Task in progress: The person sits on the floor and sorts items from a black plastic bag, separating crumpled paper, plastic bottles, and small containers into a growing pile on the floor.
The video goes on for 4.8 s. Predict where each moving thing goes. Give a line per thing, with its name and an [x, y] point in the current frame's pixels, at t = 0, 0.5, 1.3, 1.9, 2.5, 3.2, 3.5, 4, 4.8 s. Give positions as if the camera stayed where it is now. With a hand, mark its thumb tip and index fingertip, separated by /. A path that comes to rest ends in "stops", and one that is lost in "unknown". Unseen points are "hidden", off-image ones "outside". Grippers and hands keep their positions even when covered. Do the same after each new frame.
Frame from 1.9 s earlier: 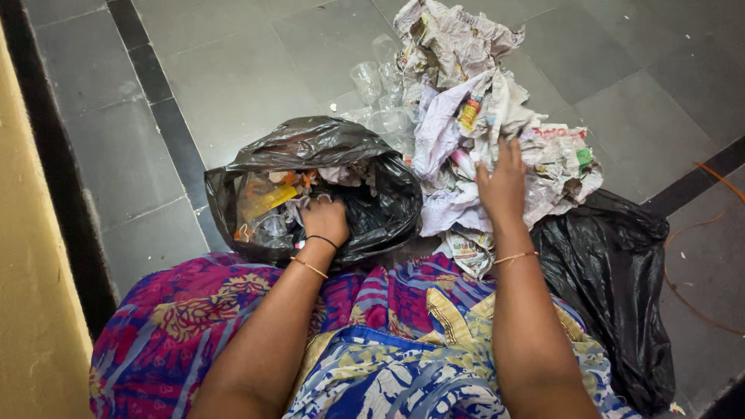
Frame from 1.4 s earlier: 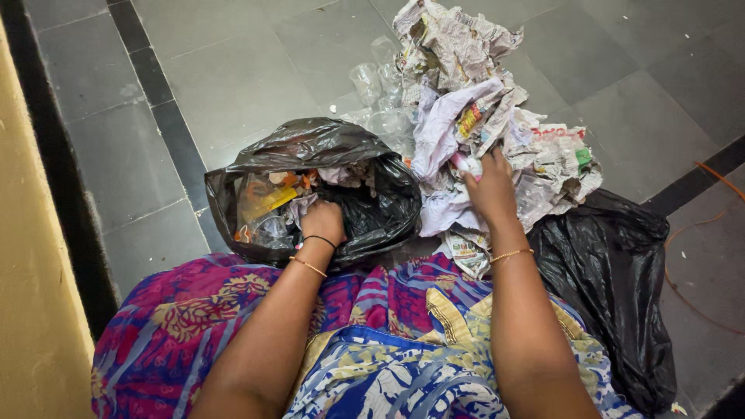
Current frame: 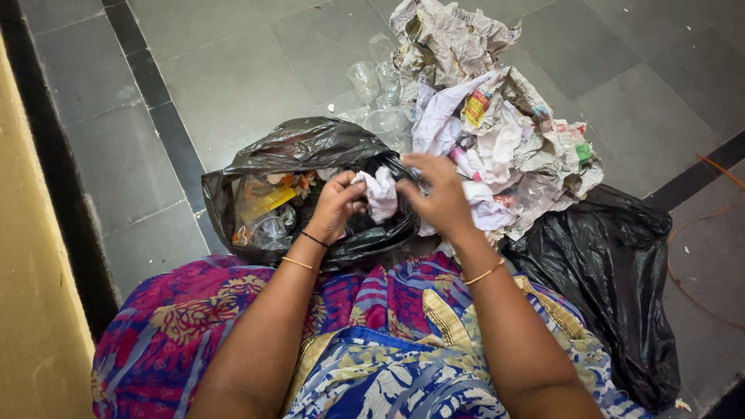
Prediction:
crumpled pale lavender paper sheet: [378, 193] [370, 200] [383, 186] [381, 183] [404, 172] [538, 114] [519, 130] [515, 120] [522, 118]
left hand: [362, 184]/[363, 184] [355, 182]/[359, 178] [373, 189]/[378, 178] [365, 182]/[373, 175] [372, 189]/[374, 182] [365, 221]/[360, 205] [349, 235]/[348, 223] [348, 233]/[349, 222] [348, 203]/[340, 175]
right hand: [402, 185]/[407, 161] [378, 210]/[382, 191] [391, 193]/[407, 188] [414, 182]/[422, 177] [448, 161]/[451, 153] [578, 144]/[576, 127] [544, 148]/[535, 130] [466, 166]/[488, 146] [485, 156]/[496, 147]

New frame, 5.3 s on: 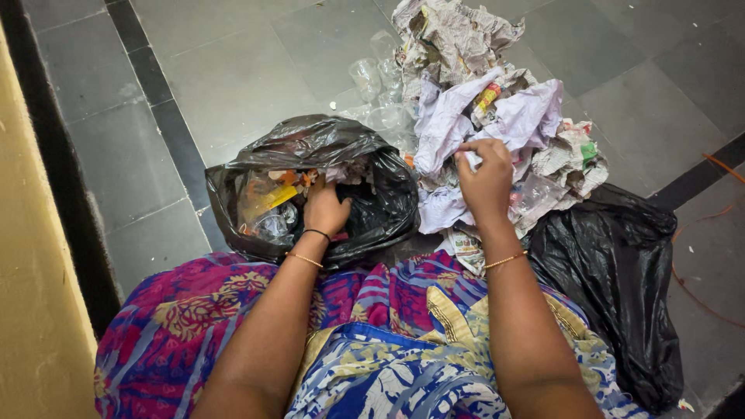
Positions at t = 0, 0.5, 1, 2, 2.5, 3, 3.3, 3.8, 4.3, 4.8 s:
crumpled pale lavender paper sheet: [336, 173] [351, 189] [363, 208] [377, 196] [403, 195] [426, 189] [446, 182] [470, 173] [401, 167] [394, 179]
left hand: [349, 201]/[335, 179] [330, 178]/[335, 177] [345, 186]/[351, 184] [380, 204]/[378, 181] [378, 211]/[379, 197] [383, 212]/[379, 198] [380, 210]/[379, 194] [384, 202]/[385, 196] [383, 201]/[385, 190] [385, 207]/[387, 201]
right hand: [459, 155]/[464, 150] [425, 171]/[427, 165] [371, 207]/[374, 185] [405, 177]/[407, 179] [443, 156]/[438, 161] [482, 142]/[476, 146] [523, 136]/[517, 136] [576, 135]/[571, 130] [402, 196]/[426, 137] [407, 188]/[401, 170]

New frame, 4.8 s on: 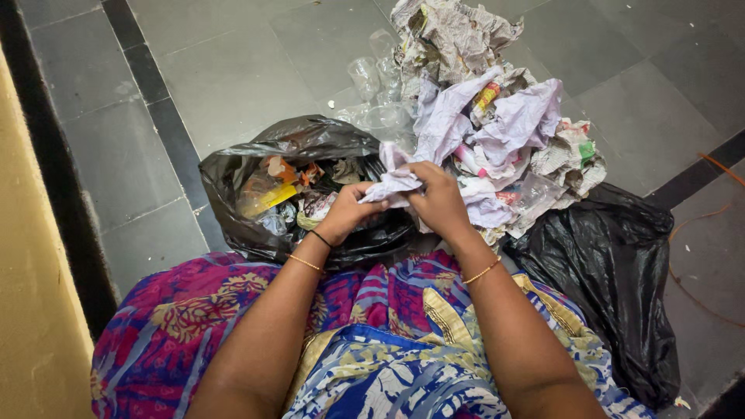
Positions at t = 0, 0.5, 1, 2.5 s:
crumpled pale lavender paper sheet: [395, 178] [476, 139] [483, 124] [477, 135]
left hand: [386, 207]/[387, 200] [376, 193]/[381, 191] [366, 193]/[371, 191] [313, 180]/[298, 165]
right hand: [407, 188]/[402, 169] [497, 151]/[492, 132] [476, 161]/[481, 132] [460, 155]/[458, 147]

